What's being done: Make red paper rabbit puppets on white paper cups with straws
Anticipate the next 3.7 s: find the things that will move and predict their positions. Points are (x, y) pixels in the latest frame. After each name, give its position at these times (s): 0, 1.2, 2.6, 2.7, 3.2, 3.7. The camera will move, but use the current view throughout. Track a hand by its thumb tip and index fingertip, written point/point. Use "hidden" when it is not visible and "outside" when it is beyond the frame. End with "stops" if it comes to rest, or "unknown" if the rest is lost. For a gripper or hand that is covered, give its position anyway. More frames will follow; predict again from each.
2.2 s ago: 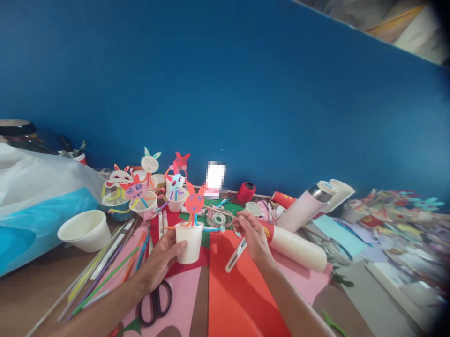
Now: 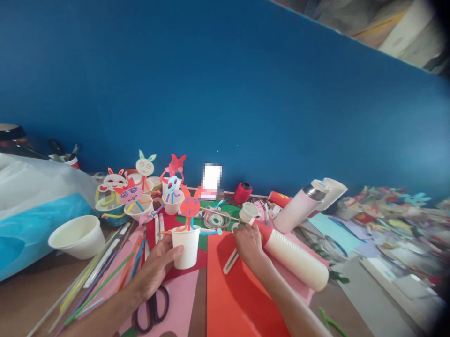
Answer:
small clear tape dispenser: (237, 227) (238, 226) (218, 257) (218, 257) (218, 257) hidden
small pink paper piece: hidden hidden hidden hidden (213, 202) (217, 257)
right hand: (241, 234)/(238, 236) (242, 233)/(238, 236) (212, 207)/(211, 208) (212, 207)/(211, 208) (222, 201)/(219, 202) (227, 235)/(223, 238)

